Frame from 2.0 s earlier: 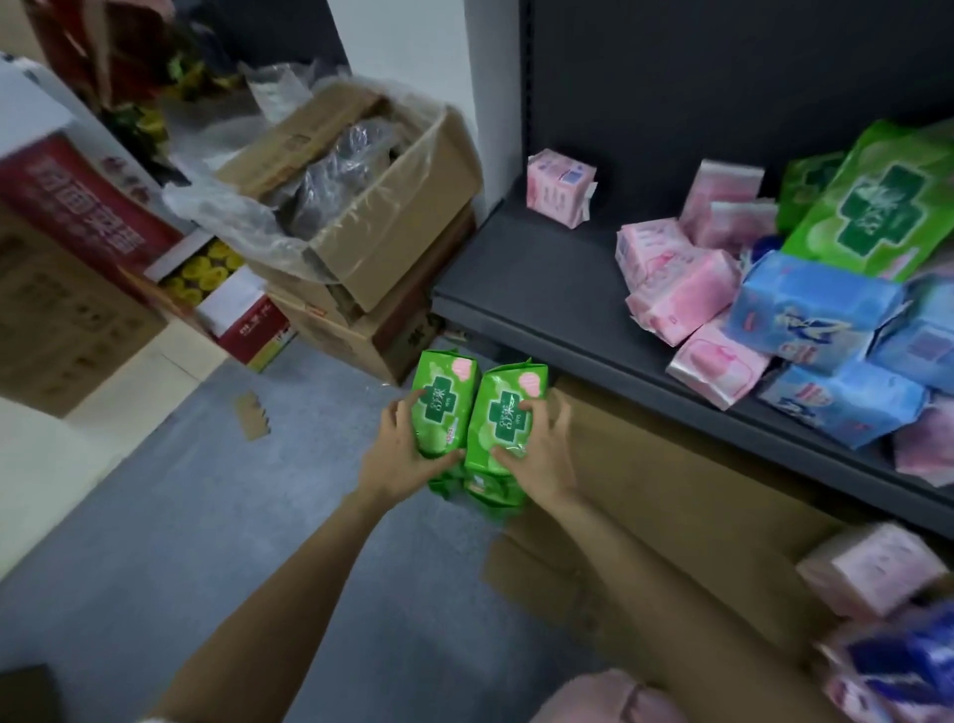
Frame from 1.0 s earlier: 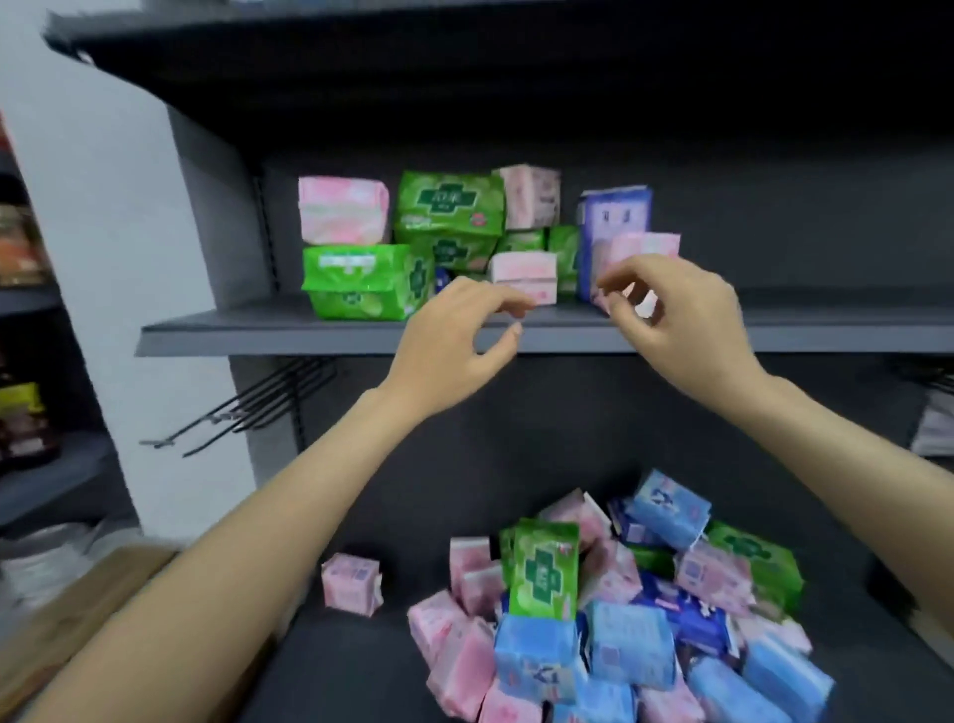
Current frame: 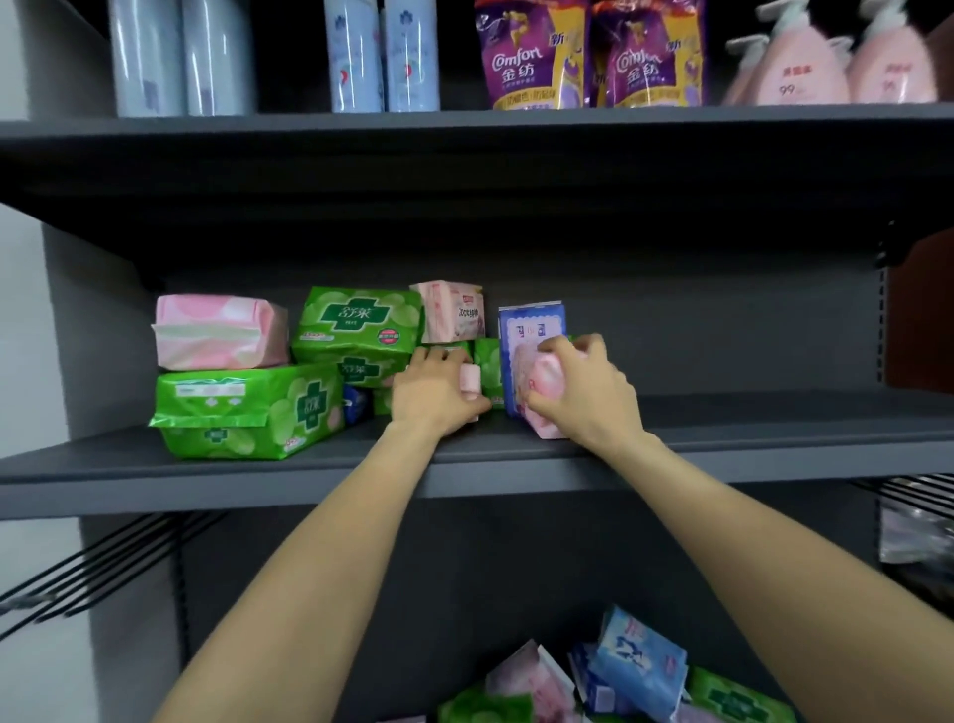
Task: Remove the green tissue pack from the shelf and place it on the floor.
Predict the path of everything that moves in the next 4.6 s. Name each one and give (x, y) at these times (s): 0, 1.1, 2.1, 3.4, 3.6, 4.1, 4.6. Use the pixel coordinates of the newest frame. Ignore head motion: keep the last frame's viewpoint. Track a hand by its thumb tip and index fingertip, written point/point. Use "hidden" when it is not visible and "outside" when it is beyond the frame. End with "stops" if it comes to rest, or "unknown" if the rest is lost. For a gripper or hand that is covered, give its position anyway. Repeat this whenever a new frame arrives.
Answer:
small light pink tissue pack: (468, 382) outside outside hidden hidden hidden hidden
pink tissue pack: (543, 391) outside outside hidden hidden hidden hidden
blue pack with lilac panel: (529, 331) (529, 331) (529, 331) (529, 331) (529, 331) (532, 364) (528, 358)
left hand: (486, 395)/(465, 356) outside outside (520, 495)/(532, 481) (448, 386)/(450, 365) (461, 367)/(449, 337) (459, 345)/(453, 268)
right hand: (527, 389)/(543, 344) outside outside (637, 525)/(603, 515) (588, 408)/(563, 385) (547, 390)/(564, 325) (490, 355)/(534, 283)

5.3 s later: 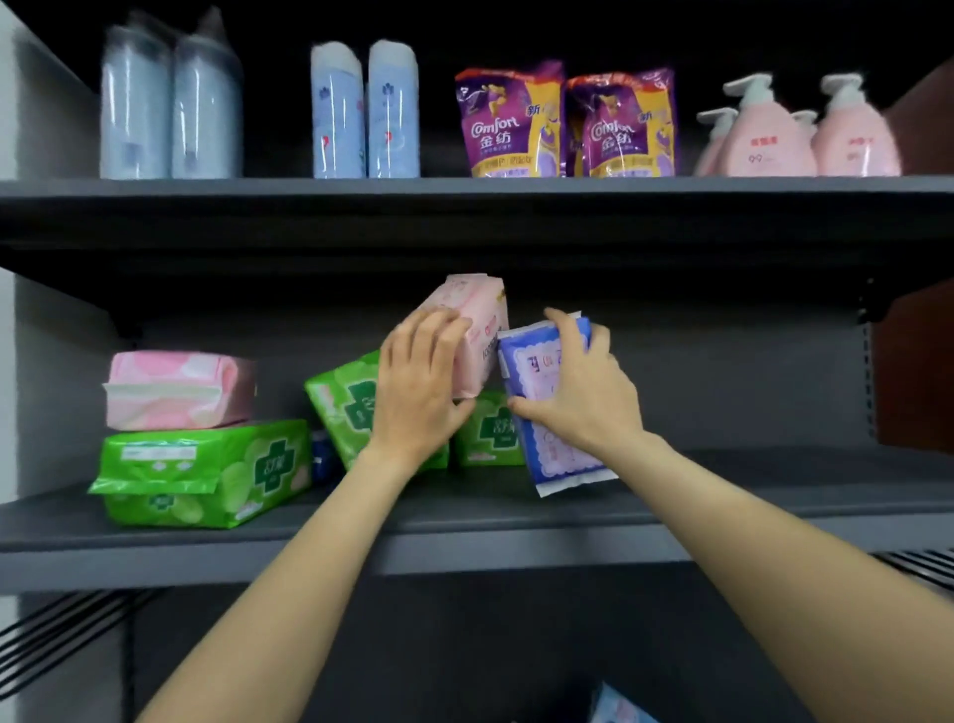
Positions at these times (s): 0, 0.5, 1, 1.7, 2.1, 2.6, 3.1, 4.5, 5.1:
pale pink pack with black lettering: (467, 331) (561, 564) outside outside outside hidden hidden hidden hidden
blue pack with lilac panel: (552, 405) (722, 677) outside outside hidden hidden hidden hidden hidden
large green tissue pack with white label: (206, 473) (206, 473) (206, 473) (206, 473) (206, 473) (206, 473) (206, 473) (157, 453) (63, 434)
large green tissue pack with cross logo: (350, 410) (350, 410) (350, 410) (350, 410) (350, 410) (350, 410) (350, 410) (313, 426) (299, 443)
left hand: (468, 384)/(458, 317) (566, 594)/(524, 465) outside outside outside outside (137, 527)/(137, 460) (211, 492)/(170, 368) (140, 530)/(155, 383)
right hand: (506, 401)/(550, 310) (623, 616)/(752, 486) outside outside outside outside (355, 508)/(349, 470) (302, 435)/(359, 364) (307, 478)/(372, 371)

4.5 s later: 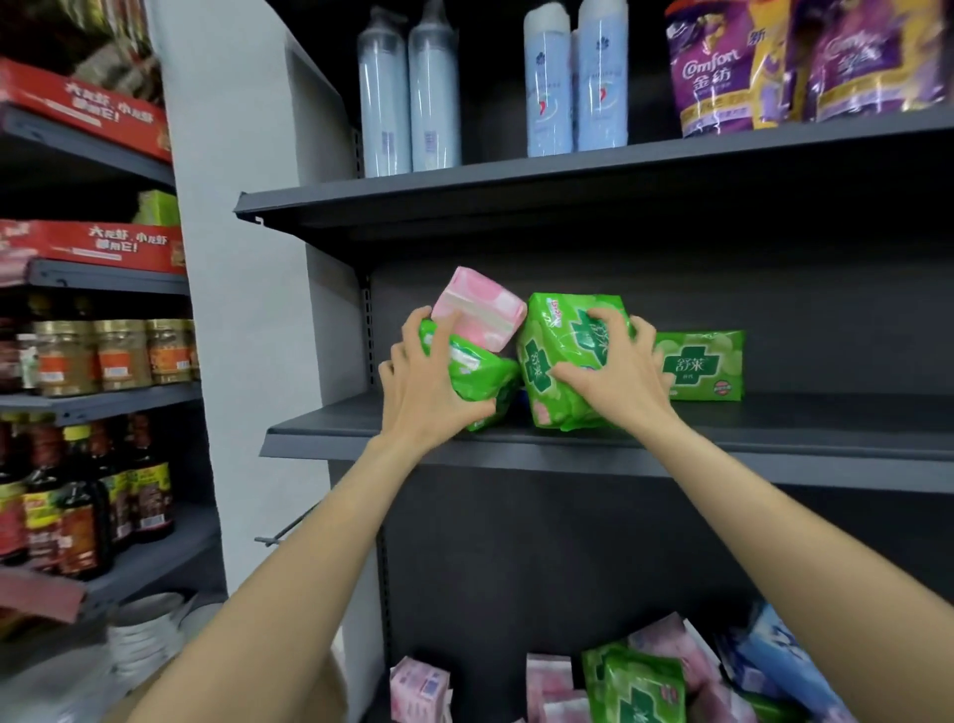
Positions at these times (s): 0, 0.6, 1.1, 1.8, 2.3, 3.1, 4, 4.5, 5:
large green tissue pack with white label: (470, 376) (450, 359) (395, 418) outside outside outside stops
large green tissue pack with cross logo: (574, 359) (622, 369) (557, 435) outside outside outside stops
pink pack with cartoon print: (480, 307) (480, 307) (480, 307) (480, 307) (480, 307) (480, 307) (605, 389) (611, 387) (613, 395)
left hand: (492, 404)/(457, 316) (462, 426)/(461, 327) (428, 480)/(382, 394) outside outside (408, 666)/(419, 627) (532, 366)/(512, 335) (525, 388)/(493, 360) (541, 409)/(495, 369)
right hand: (554, 366)/(590, 310) (590, 397)/(631, 318) (533, 475)/(573, 376) outside outside (485, 681)/(463, 652) (594, 390)/(603, 345) (599, 390)/(603, 355) (599, 397)/(615, 355)

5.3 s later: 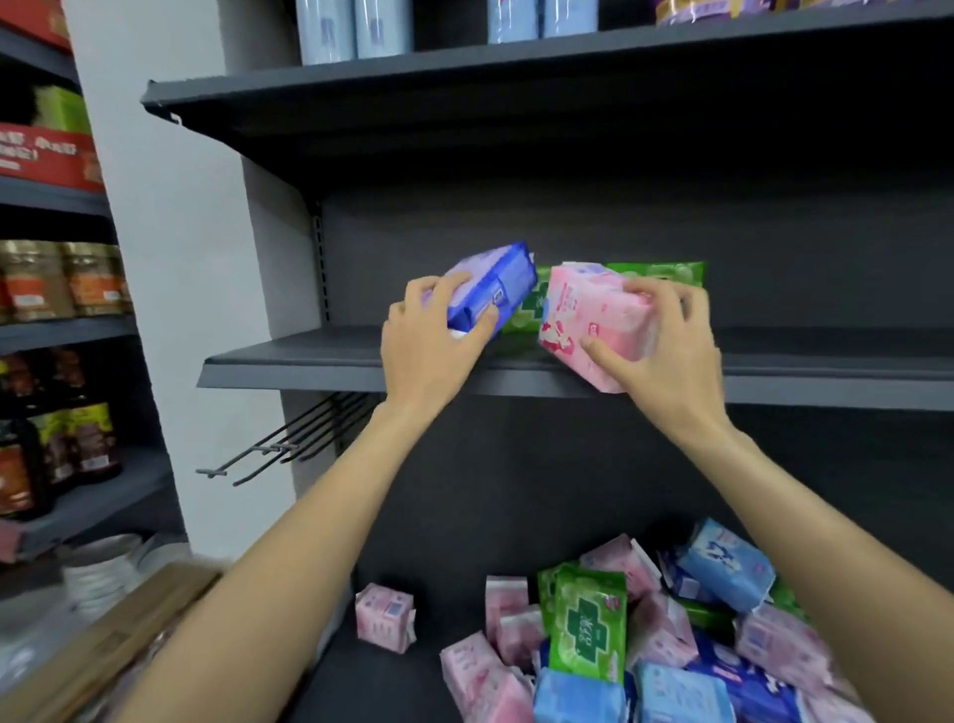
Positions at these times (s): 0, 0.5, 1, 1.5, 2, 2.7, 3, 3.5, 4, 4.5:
pink pack with cartoon print: (595, 323) (887, 686) outside outside outside outside hidden hidden hidden hidden
slim dark blue pack: (490, 288) (758, 604) outside outside outside outside stops
green tissue pack with cross logo: (529, 303) (529, 303) (529, 303) (529, 303) (529, 303) (529, 303) (529, 303) (561, 299) (560, 294) (558, 291)
green tissue pack with cross logo: (663, 276) (663, 276) (663, 276) (663, 276) (663, 276) (663, 276) (663, 276) (648, 302) stops
left hand: (489, 309)/(469, 278) (790, 687)/(726, 549) outside outside outside (687, 667)/(698, 652) (601, 410)/(616, 400) (568, 303)/(570, 259) (576, 298)/(550, 251) (567, 317)/(574, 239)
right hand: (589, 338)/(626, 285) (900, 700)/(947, 714) outside outside outside outside/(696, 688) (692, 407)/(671, 398) (642, 300)/(641, 254) (633, 310)/(632, 263) (641, 316)/(638, 264)

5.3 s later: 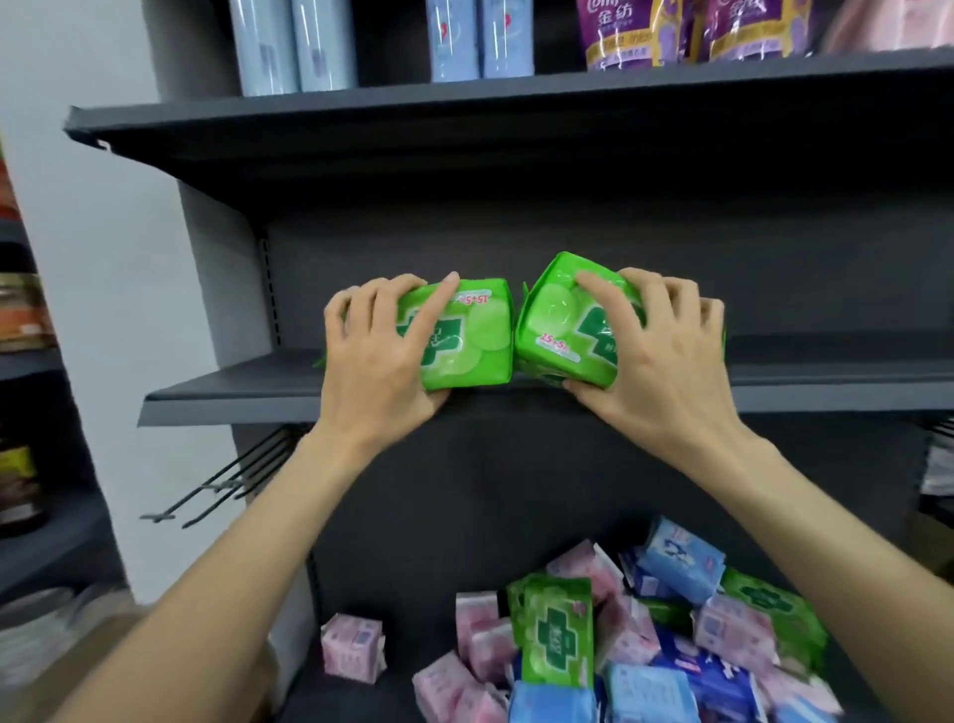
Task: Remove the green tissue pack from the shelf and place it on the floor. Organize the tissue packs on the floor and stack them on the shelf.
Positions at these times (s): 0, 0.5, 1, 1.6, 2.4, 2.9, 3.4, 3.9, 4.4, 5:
green tissue pack with cross logo: (444, 334) (366, 680) outside outside outside outside hidden hidden hidden outside
green tissue pack with cross logo: (596, 328) (524, 688) outside outside outside outside outside stops
light blue tissue pack: (552, 704) (552, 704) (552, 704) (552, 704) (552, 704) (552, 704) (552, 704) outside outside outside
light blue tissue pack: (650, 695) (650, 695) (650, 695) (650, 695) (650, 695) (650, 695) (650, 695) outside outside outside
left hand: (447, 366)/(439, 274) outside/(350, 603) outside outside outside outside outside outside/(569, 683) outside outside
right hand: (571, 382)/(589, 279) (495, 714)/(526, 596) outside outside outside outside outside outside/(627, 689) outside/(703, 707) outside

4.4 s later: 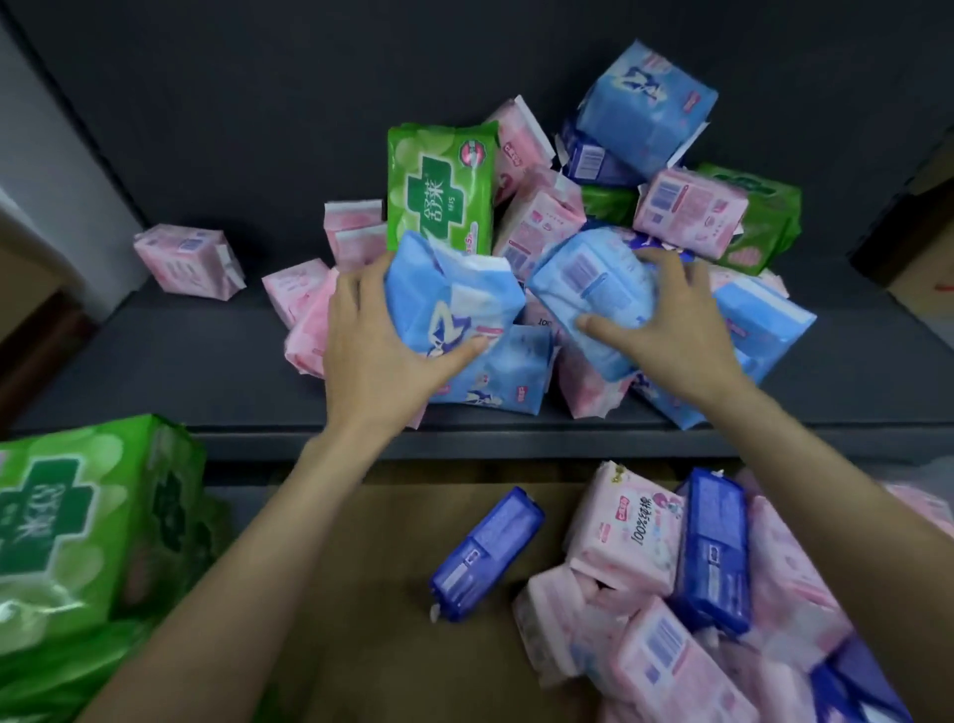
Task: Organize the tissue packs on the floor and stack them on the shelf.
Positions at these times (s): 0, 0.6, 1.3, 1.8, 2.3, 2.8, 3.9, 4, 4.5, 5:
light blue tissue pack: (447, 301) (377, 510) (494, 574) (471, 532) (471, 532) (471, 532) (471, 532) (471, 532) (471, 532) hidden
light blue tissue pack: (596, 295) (481, 524) (586, 707) stops
light blue tissue pack: (499, 370) (499, 370) (499, 370) (517, 374) (516, 416) (440, 628) (407, 651) stops
light blue tissue pack: (674, 400) (674, 400) (674, 400) (674, 372) (664, 435) (553, 574) (568, 607) stops
small pink tissue pack: (392, 383) (392, 383) (392, 383) (392, 383) (392, 383) (392, 383) (392, 383) (408, 375) (467, 405) (482, 534)
small pink tissue pack with barcode: (590, 385) (590, 385) (590, 385) (590, 385) (590, 385) (590, 385) (590, 368) (585, 363) (614, 458) (628, 536)
left hand: (480, 340)/(400, 258) (396, 537)/(336, 472) (506, 542)/(490, 491) (511, 412)/(521, 322) (527, 454)/(478, 377) (469, 643)/(440, 514) (442, 492)/(429, 432) (434, 435)/(412, 371) (465, 453)/(438, 381) (468, 583)/(459, 503)
right hand: (579, 317)/(632, 250) (507, 543)/(490, 440) (596, 543)/(574, 501) (663, 383)/(692, 329) (678, 477)/(676, 384) (571, 588)/(540, 501) (560, 399)/(581, 343) (546, 386)/(571, 327) (635, 511)/(621, 419) (651, 592)/(618, 516)

